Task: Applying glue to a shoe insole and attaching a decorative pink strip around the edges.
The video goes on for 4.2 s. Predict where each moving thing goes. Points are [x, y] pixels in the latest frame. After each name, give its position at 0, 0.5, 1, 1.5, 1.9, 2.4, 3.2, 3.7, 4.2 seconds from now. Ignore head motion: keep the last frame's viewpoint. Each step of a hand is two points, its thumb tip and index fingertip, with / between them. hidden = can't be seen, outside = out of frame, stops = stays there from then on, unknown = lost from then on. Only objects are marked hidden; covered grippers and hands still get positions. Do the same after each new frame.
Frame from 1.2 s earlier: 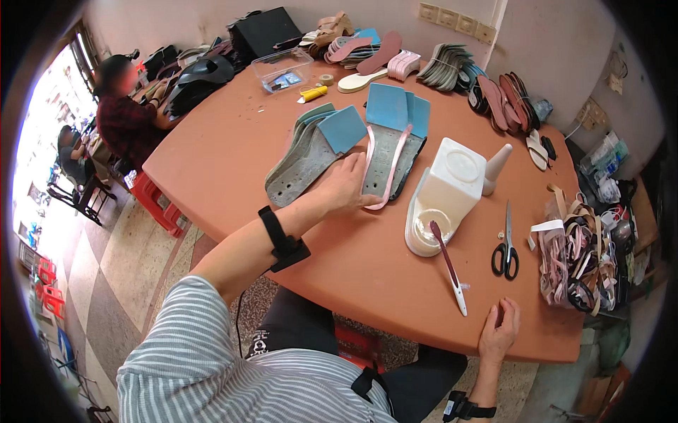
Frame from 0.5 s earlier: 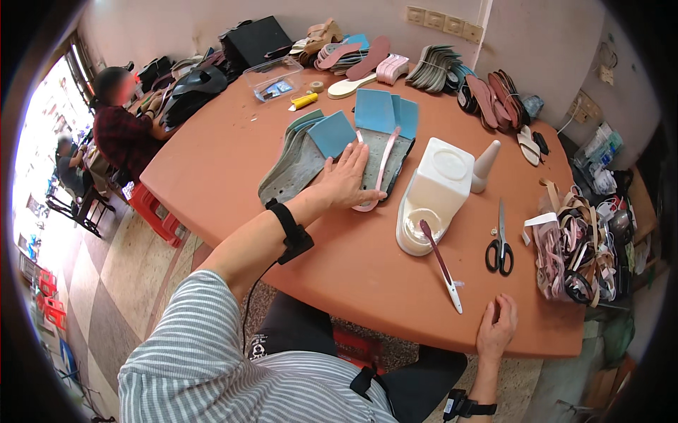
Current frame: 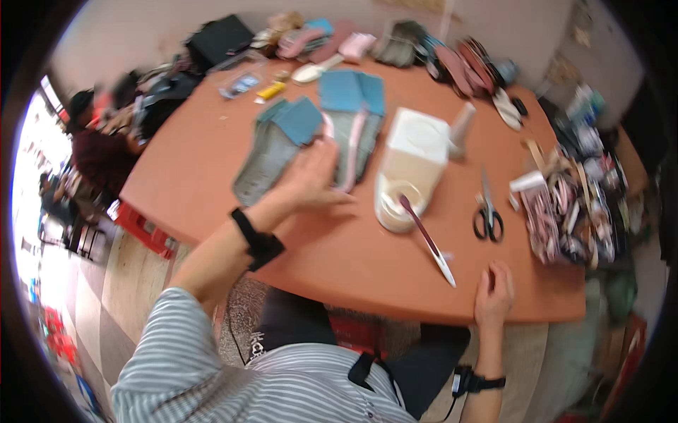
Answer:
left hand: [346, 202]/[330, 141] [332, 224]/[327, 160] [356, 195]/[348, 135] [342, 204]/[346, 144] [338, 210]/[344, 154] [343, 210]/[351, 163] unknown

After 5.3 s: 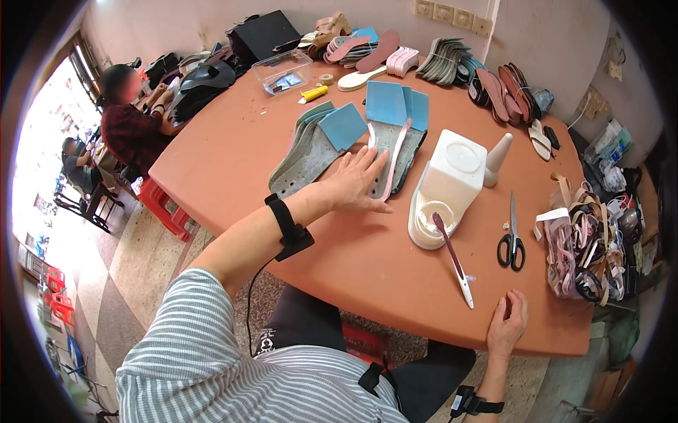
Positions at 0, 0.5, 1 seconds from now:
left hand: [386, 216]/[383, 155] [383, 204]/[384, 146] [364, 226]/[363, 167]

